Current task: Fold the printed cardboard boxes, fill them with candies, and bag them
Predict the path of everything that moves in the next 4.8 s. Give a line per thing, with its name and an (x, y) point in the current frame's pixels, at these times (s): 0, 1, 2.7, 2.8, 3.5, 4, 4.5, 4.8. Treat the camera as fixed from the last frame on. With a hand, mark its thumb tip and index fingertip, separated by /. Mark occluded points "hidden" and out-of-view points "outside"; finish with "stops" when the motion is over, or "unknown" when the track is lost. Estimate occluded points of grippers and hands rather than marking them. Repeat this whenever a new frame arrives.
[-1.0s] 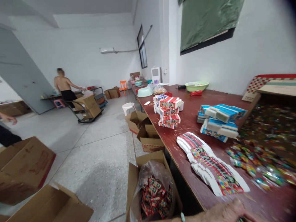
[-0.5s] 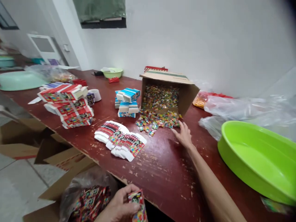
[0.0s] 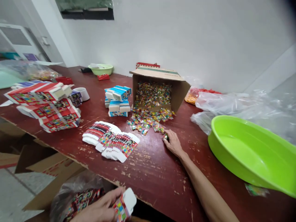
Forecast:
red printed candy box: (123, 207) (126, 193) (71, 203) hidden hidden hidden hidden hidden
red printed candy box: hidden hidden hidden (131, 150) (125, 167) (112, 199) (120, 183) (115, 185)
small clear candy packet: (166, 137) (133, 175) hidden hidden hidden hidden hidden hidden
left hand: (120, 220)/(128, 204) (134, 199)/(134, 175) (80, 179)/(92, 170) unknown
right hand: (164, 138)/(162, 131) (135, 168)/(131, 167) (130, 154)/(135, 141) (132, 149)/(138, 137) (136, 152)/(138, 152) (124, 173)/(124, 162) (122, 174)/(122, 173) (120, 173)/(122, 167)

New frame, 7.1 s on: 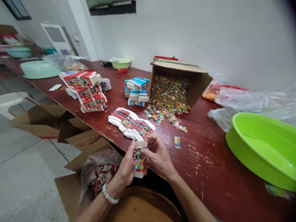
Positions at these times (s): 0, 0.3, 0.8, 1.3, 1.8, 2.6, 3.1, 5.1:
red printed candy box: (139, 160) (139, 158) (140, 158) (140, 162) (141, 161) (142, 161) (141, 163) (146, 165)
left hand: (137, 141)/(147, 145) (136, 141)/(145, 145) (137, 142)/(143, 140) (136, 141)/(146, 139) (138, 142)/(150, 149) (141, 144)/(149, 156) (139, 144)/(150, 145) (149, 152)/(153, 147)
right hand: (141, 149)/(146, 138) (143, 148)/(146, 145) (144, 148)/(144, 147) (143, 148)/(142, 152) (143, 145)/(142, 148) (143, 146)/(145, 149) (142, 158)/(141, 152) (153, 156)/(146, 157)

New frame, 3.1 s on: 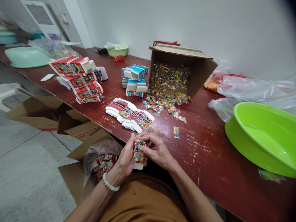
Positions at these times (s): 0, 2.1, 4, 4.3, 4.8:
red printed candy box: (138, 152) (144, 154) (142, 154) stops
left hand: (137, 134)/(148, 135) (147, 142)/(151, 137) unknown
right hand: (139, 147)/(138, 142) (151, 146)/(144, 146) (146, 143)/(143, 146) (147, 140)/(143, 141) (144, 136)/(145, 139)

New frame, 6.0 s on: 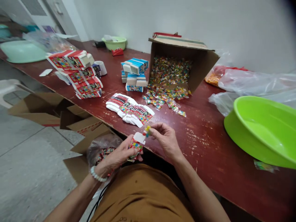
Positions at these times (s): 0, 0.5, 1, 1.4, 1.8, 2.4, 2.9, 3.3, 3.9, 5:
red printed candy box: (136, 147) (137, 148) (133, 149) (133, 146) (132, 147) (131, 146) (96, 152) hidden hidden hidden
red printed candy box: hidden hidden hidden hidden hidden hidden (144, 118) (147, 119) (149, 120) (141, 125)
left hand: (141, 150)/(143, 142) (139, 134)/(147, 135) (131, 128)/(145, 131) (131, 126)/(146, 126) (134, 129)/(142, 124) (135, 131)/(143, 128) (96, 141)/(100, 140) (117, 129)/(115, 122) (142, 123)/(139, 113) (144, 129)/(138, 119)
right hand: (149, 129)/(151, 129) (144, 133)/(143, 129) (138, 137)/(137, 141) (134, 132)/(137, 135) (134, 134)/(135, 135) (133, 138)/(133, 137) (145, 119)/(151, 110) (143, 121)/(151, 112) (152, 111)/(155, 111) (143, 120)/(144, 118)

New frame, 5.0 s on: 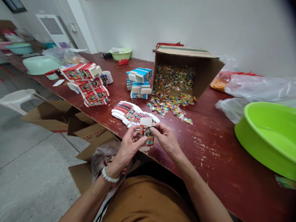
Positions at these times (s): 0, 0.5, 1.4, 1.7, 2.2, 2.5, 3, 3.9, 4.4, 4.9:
red printed candy box: (147, 134) (146, 148) (146, 146) (146, 148) (150, 173) (137, 172) (147, 150) (141, 157) (141, 152) (142, 155)
small clear candy packet: (188, 120) (188, 120) (188, 120) (188, 120) (188, 120) (177, 126) (151, 141) hidden hidden hidden
left hand: (150, 139)/(144, 128) (147, 135)/(145, 135) (143, 129)/(154, 141) (143, 129)/(154, 139) (150, 165)/(150, 164) (135, 180)/(138, 173) (154, 159)/(156, 146) (142, 136)/(151, 148) (137, 134)/(150, 133) (140, 134)/(153, 134)
right hand: (149, 129)/(149, 126) (149, 133)/(152, 135) (149, 134)/(148, 134) (149, 139)/(145, 138) (186, 117)/(187, 116) (176, 125)/(177, 126) (151, 145)/(151, 135) (148, 146)/(145, 146) unknown

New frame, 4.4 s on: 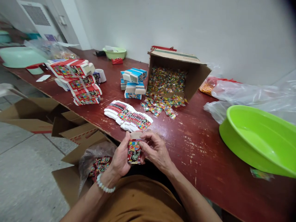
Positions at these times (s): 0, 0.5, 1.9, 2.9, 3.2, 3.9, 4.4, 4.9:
red printed candy box: (134, 151) (136, 154) (134, 151) (112, 153) hidden hidden hidden hidden
red printed candy box: hidden hidden hidden (141, 127) (141, 127) (149, 124) (139, 144) (140, 139)
left hand: (131, 134)/(143, 132) (134, 133)/(147, 133) (135, 137)/(140, 135) (113, 136)/(120, 134) (96, 144)/(95, 138) (128, 127)/(127, 120) (144, 154)/(149, 152) (151, 144)/(152, 138)

